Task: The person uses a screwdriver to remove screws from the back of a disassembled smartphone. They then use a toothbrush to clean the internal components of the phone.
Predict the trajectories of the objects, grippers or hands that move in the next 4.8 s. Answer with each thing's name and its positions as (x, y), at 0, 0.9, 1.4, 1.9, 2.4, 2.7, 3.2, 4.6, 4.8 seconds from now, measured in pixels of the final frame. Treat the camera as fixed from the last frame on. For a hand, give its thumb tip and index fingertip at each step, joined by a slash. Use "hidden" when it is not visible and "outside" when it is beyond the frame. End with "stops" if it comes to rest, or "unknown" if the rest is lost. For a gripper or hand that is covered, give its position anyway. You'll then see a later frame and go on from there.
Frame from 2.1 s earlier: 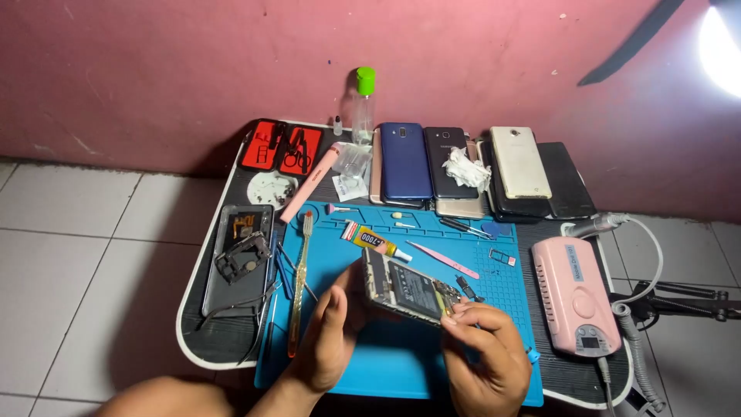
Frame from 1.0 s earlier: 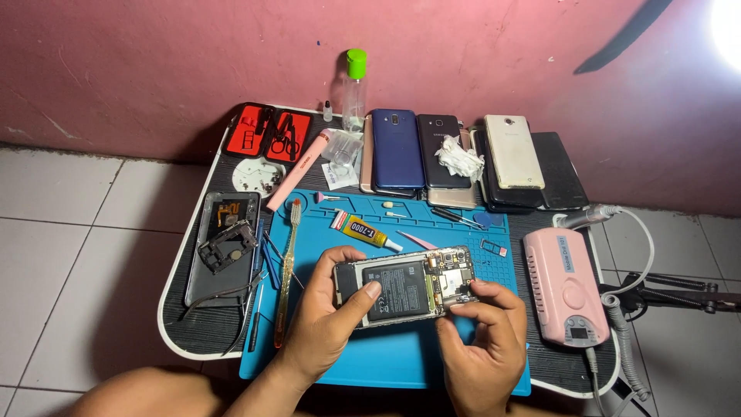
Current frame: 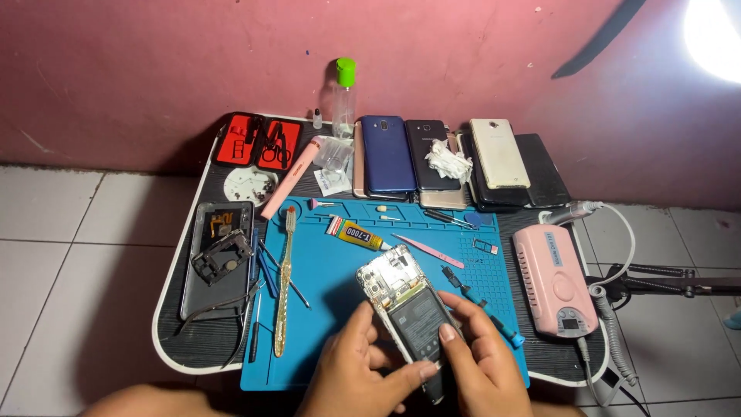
blue precision screwdriver: (486, 310) (486, 310) (516, 279) (529, 292) (544, 306) (591, 300) (627, 349) (554, 296) (549, 295)
pink tweezers: (428, 250) (428, 250) (446, 260) (463, 270) (443, 253) hidden hidden hidden hidden
left hand: (432, 369)/(407, 306) (393, 345)/(408, 273) (446, 250)/(440, 258) (457, 272)/(453, 267) (423, 243)/(431, 246) (464, 273)/(477, 259) (472, 285)/(489, 266) (444, 280)/(476, 233) (440, 283)/(472, 236)
right hand: (445, 327)/(437, 294) (477, 299)/(488, 279) (483, 305)/(483, 269) (474, 285)/(474, 270) (489, 318)/(502, 283) (534, 320)/(532, 320) (544, 347)/(543, 309) (503, 300)/(512, 292) (501, 299)/(509, 290)

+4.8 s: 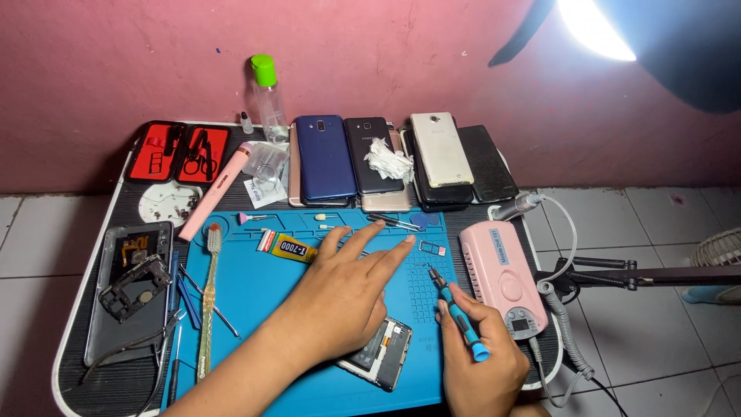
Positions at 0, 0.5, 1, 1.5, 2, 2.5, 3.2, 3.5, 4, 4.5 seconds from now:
blue precision screwdriver: (459, 316) (479, 326) (511, 327) (517, 331) (517, 332) (489, 315) (440, 299) (439, 300) (450, 294) (441, 297)
left hand: (380, 293)/(410, 240) (425, 278)/(434, 257) (443, 289)/(444, 276) (429, 265)/(429, 263) (427, 264)/(438, 258) (380, 309)/(388, 280) (364, 306)/(363, 298) (361, 305)/(360, 301) stops
right hand: (444, 305)/(453, 294) (459, 303)/(469, 295) (487, 307)/(499, 309) (494, 308)/(504, 310) (494, 309)/(502, 309) (473, 307)/(481, 300) (427, 292)/(431, 287) (426, 294)/(432, 287) (440, 294)/(499, 263) (430, 299)/(488, 269)

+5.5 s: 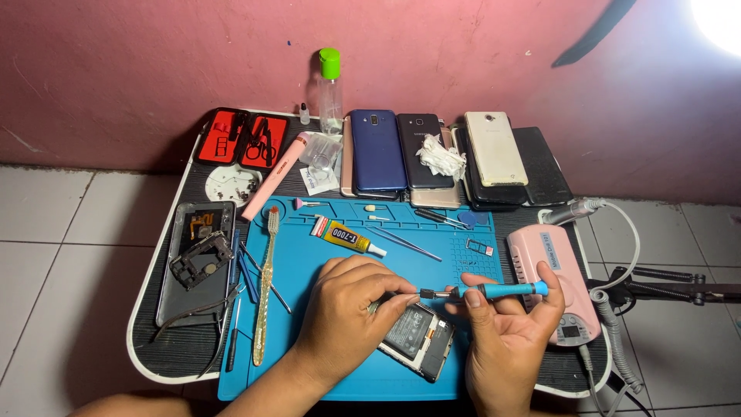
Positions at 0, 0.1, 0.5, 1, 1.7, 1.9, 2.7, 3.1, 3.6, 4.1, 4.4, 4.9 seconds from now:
opened smartphone with exposed battery: (403, 331) (403, 331) (403, 334) (413, 332) (396, 334) (396, 331) (398, 327) (397, 327) (396, 335) (392, 341) stops
blue precision screwdriver: (486, 291) (487, 291) (517, 301) (555, 310) (528, 254) (497, 278) (481, 287) (477, 288) (467, 291) (460, 294) (466, 296) (451, 294)
left hand: (418, 294)/(412, 293) (420, 300)/(411, 280) (406, 376)/(421, 302) (395, 376)/(416, 305) (414, 303)/(415, 276) (405, 308)/(404, 254) (403, 309)/(412, 268) (402, 310)/(413, 269) (404, 313)/(420, 274) stops
right hand: (475, 294)/(534, 266) (475, 292)/(536, 267) (509, 298)/(576, 286) (546, 307)/(624, 307) (516, 253)/(610, 234) (485, 274)/(578, 265) (462, 281)/(555, 278) (456, 283)/(553, 280) (461, 308)/(483, 292) (467, 307)/(493, 302) (465, 316)/(475, 272) (462, 299)/(508, 320)

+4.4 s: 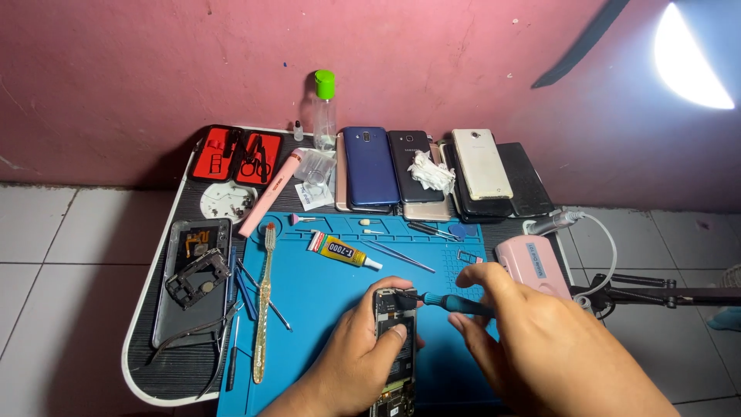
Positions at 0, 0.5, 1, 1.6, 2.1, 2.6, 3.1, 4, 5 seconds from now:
opened smartphone with exposed battery: (396, 353) (397, 356) (391, 356) (399, 355) (444, 329) (414, 324) stops
blue precision screwdriver: (459, 305) (445, 303) (447, 301) (577, 303) (573, 310) (598, 327) (599, 327) (492, 307) (487, 309)
left hand: (400, 325)/(411, 287) (399, 326)/(411, 287) (398, 325)/(411, 288) (412, 312)/(410, 262) (433, 353)/(432, 269) (480, 318)/(477, 270) (479, 286)/(476, 266) (403, 299)/(415, 318) (411, 303)/(412, 309)
right hand: (459, 324)/(467, 281) (456, 307)/(499, 327) (453, 319)/(495, 322) (561, 318)/(577, 294) (577, 316)/(586, 294) (589, 321)/(660, 317) (589, 321)/(661, 319) (478, 312)/(549, 301) (470, 313)/(545, 308)

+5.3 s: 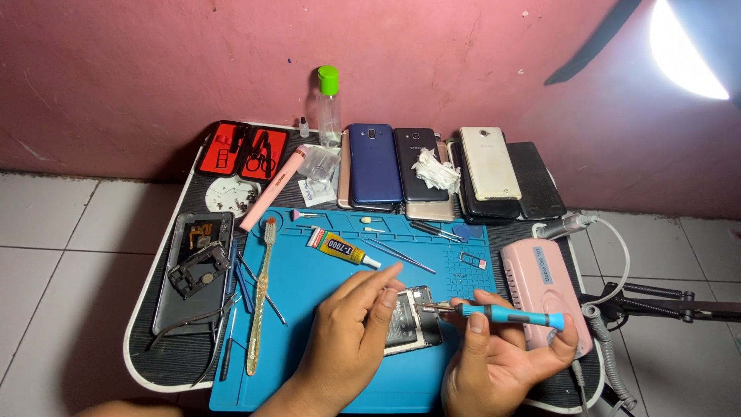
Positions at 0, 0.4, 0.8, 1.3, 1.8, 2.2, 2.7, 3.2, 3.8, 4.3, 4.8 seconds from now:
opened smartphone with exposed battery: (397, 321) (409, 323) (373, 324) (379, 335) (392, 337) (390, 338) (387, 338) (385, 339) (385, 345) (385, 347) (377, 332)
blue precision screwdriver: (497, 314) (549, 323) (543, 324) (489, 299) (492, 314) (477, 317) (465, 313) (464, 288) (437, 292) (449, 292) (635, 307)
left hand: (391, 293)/(400, 263) (417, 361)/(408, 278) (396, 307)/(384, 295) (388, 311)/(392, 261) (400, 320)/(414, 268) (399, 322)/(409, 268) (399, 322)/(406, 264) (397, 315)/(407, 263) (396, 319)/(408, 265) (396, 318)/(407, 264) (409, 325)/(419, 302)
right hand: (478, 316)/(560, 317) (529, 313)/(621, 341) (526, 317)/(626, 341) (472, 293)/(562, 312) (472, 306)/(555, 333) (459, 310)/(538, 335) (445, 308)/(522, 336) (462, 311)/(497, 270) (447, 302)/(505, 323) (451, 313)/(465, 301) (617, 319)/(627, 298)

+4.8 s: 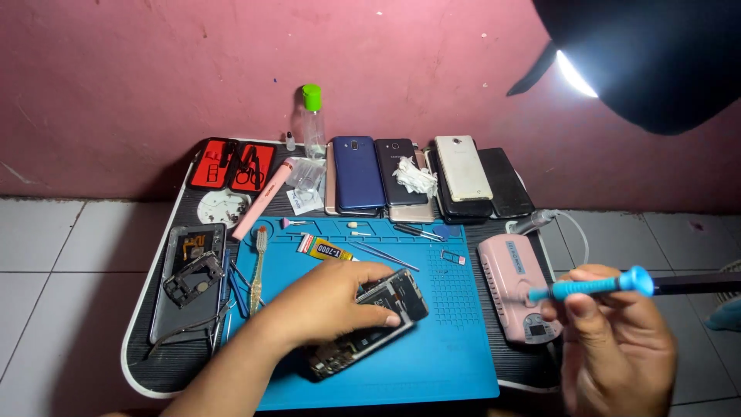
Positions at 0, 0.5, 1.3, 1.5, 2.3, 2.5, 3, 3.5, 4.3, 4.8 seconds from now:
opened smartphone with exposed battery: (366, 327) (387, 317) (376, 319) stops
blue precision screwdriver: (588, 287) (549, 307) (552, 303) (561, 306) (500, 272) (493, 268) (516, 287) (481, 308) stops
left hand: (395, 319)/(404, 299) (405, 354)/(399, 287) (461, 304)/(447, 275) (455, 265)/(451, 257) (413, 334)/(416, 306) (410, 345)/(408, 311) (407, 308)/(407, 291) (411, 309)/(414, 299) (393, 308)/(401, 296) (398, 323)/(384, 263)
right hand: (574, 299)/(581, 280) (558, 309)/(553, 296) (549, 303)/(570, 298) (560, 304)/(577, 300) (481, 280)/(538, 258) (476, 276)/(532, 254) (504, 290)/(578, 279) (467, 313)/(539, 299) stops

